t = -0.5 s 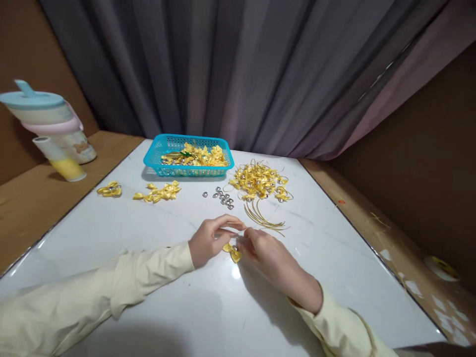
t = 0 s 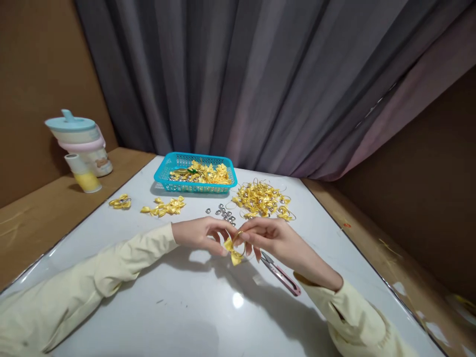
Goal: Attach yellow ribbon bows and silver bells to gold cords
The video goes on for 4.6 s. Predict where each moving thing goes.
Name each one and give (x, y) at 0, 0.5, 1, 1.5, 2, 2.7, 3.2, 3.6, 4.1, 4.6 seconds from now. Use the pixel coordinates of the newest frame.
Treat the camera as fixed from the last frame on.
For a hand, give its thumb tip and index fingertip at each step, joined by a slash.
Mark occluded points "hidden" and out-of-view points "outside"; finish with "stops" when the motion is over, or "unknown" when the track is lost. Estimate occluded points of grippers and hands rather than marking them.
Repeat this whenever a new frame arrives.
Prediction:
yellow bow with silver bell and cord loop: (234, 251) (225, 237) (230, 233) (232, 230) (276, 195) hidden hidden hidden hidden hidden
gold cord: hidden hidden hidden hidden hidden hidden (255, 235) (265, 233) (269, 228) (281, 221)
left hand: (224, 253)/(237, 242) (233, 243)/(232, 236) (236, 241)/(238, 235) (235, 232)/(235, 238) (224, 257)/(242, 253) (223, 258)/(230, 262) (219, 257)/(209, 264) (217, 252)/(215, 259) (223, 241)/(227, 258) outside/(221, 64)
right hand: (241, 235)/(238, 239) (243, 229)/(244, 231) (256, 223)/(246, 219) (259, 230)/(247, 234) (288, 180)/(274, 178) (250, 253)/(239, 249) (245, 236)/(247, 239) (274, 241)/(266, 233) (272, 234)/(274, 235) (276, 210)/(280, 214)

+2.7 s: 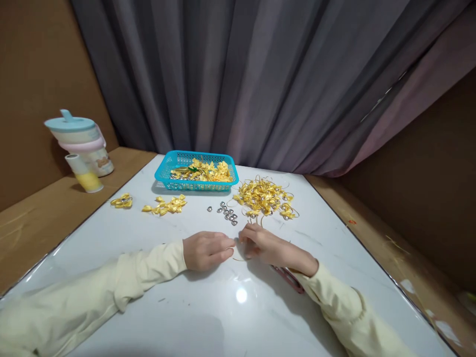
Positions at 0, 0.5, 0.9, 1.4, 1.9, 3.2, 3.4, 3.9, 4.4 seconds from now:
gold cord: hidden (257, 233) (267, 232) (271, 227) (283, 219) (290, 250) hidden hidden hidden
left hand: (225, 257)/(232, 260) (220, 256)/(211, 263) (219, 251)/(217, 258) (225, 240)/(229, 257) outside/(218, 54) (248, 178)/(249, 181) (250, 179)/(246, 182) (257, 218)/(245, 227) (256, 203)/(252, 214)
right hand: (252, 251)/(241, 247) (247, 235)/(249, 238) (277, 239)/(268, 231) (274, 232)/(276, 233) (279, 208)/(283, 212) (255, 229)/(259, 219) (247, 241)/(247, 229) (259, 216)/(246, 213) (254, 219)/(259, 235)

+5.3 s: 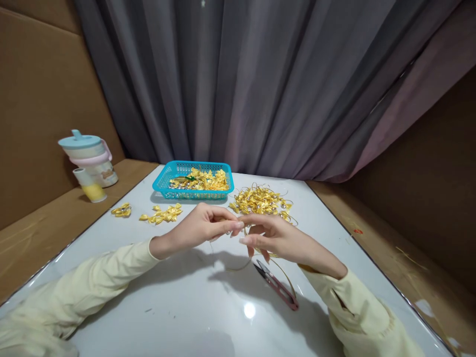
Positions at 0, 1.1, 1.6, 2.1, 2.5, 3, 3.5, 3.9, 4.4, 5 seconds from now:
gold cord: (269, 258) (270, 258) (248, 239) (262, 252) (274, 264) (274, 263) hidden hidden hidden (267, 266)
left hand: (244, 224)/(239, 234) (234, 218)/(233, 227) (239, 215)/(232, 227) (239, 215)/(230, 225) (234, 227)/(235, 228) (224, 226)/(239, 219) (226, 228)/(236, 220) (230, 234)/(238, 222) (227, 233)/(234, 229) (230, 227)/(234, 229)
right hand: (238, 238)/(231, 234) (238, 228)/(226, 226) (241, 222)/(231, 224) (245, 227)/(229, 220) (246, 228)/(235, 234) (243, 227)/(233, 233) (241, 230)/(229, 232) stops

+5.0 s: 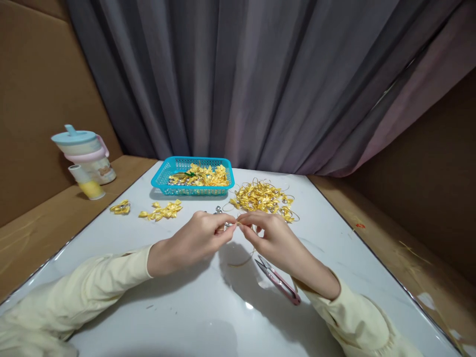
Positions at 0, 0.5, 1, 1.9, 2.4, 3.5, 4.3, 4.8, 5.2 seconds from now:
gold cord: (271, 263) (273, 258) (273, 259) (252, 238) (250, 238) hidden (249, 237) (248, 250) (246, 256)
left hand: (232, 224)/(237, 227) (236, 230)/(236, 234) (237, 234)/(236, 239) (236, 234)/(236, 238) (236, 228)/(234, 235) (228, 236)/(233, 241) (235, 232)/(235, 236) (236, 230)/(231, 236) (236, 230)/(229, 237)
right hand: (242, 225)/(233, 231) (242, 233)/(236, 240) (242, 237)/(238, 248) (247, 234)/(239, 235) (250, 233)/(239, 235) (242, 236)/(238, 242) (244, 233)/(240, 232) (246, 229)/(242, 231) (241, 234)/(241, 236)

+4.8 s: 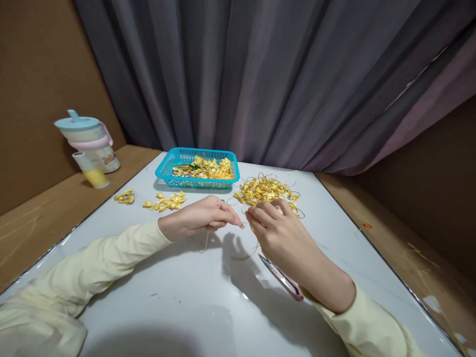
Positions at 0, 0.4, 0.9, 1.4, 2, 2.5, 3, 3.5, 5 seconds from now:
gold cord: (255, 243) (253, 249) (253, 231) (285, 263) (281, 255) (279, 252) (279, 252) (279, 252) (250, 225)
left hand: (243, 222)/(238, 228) (243, 222)/(236, 230) (244, 224)/(244, 233) (244, 229)/(222, 237) (244, 226)/(238, 238) (246, 223)/(238, 236) (243, 217)/(237, 230) stops
right hand: (254, 222)/(249, 224) (248, 226)/(247, 229) (255, 232)/(246, 223) (245, 231)/(248, 240) (250, 244)/(236, 245) (247, 241)/(238, 248) (250, 246)/(240, 249) (251, 250)/(243, 254) (239, 232)/(223, 255)

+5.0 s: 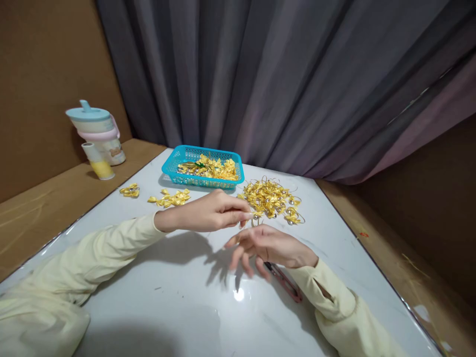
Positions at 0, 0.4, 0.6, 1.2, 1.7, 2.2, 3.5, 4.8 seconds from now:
gold cord: (257, 226) (240, 255) (234, 242) (267, 254) (278, 256) (264, 265) (252, 279) (280, 258)
bunch of yellow ribbon bows: (171, 199) (171, 199) (171, 199) (171, 199) (177, 195) (175, 199) (193, 222) (193, 222)
yellow ribbon bow: hidden hidden hidden hidden hidden hidden (228, 241) (232, 275)
left hand: (252, 217)/(245, 229) (237, 280)/(231, 282) (234, 285)/(229, 283) (226, 276)/(241, 267) (187, 193)/(185, 185) (181, 206)/(184, 205) (235, 252)/(238, 253) (233, 283)/(231, 264)
right hand: (246, 233)/(228, 253) (227, 216)/(221, 221) (232, 215)/(231, 217) (256, 226)/(253, 231) (270, 233)/(264, 239) (257, 238)/(255, 249) (246, 257)/(249, 263) (236, 271)/(233, 276)

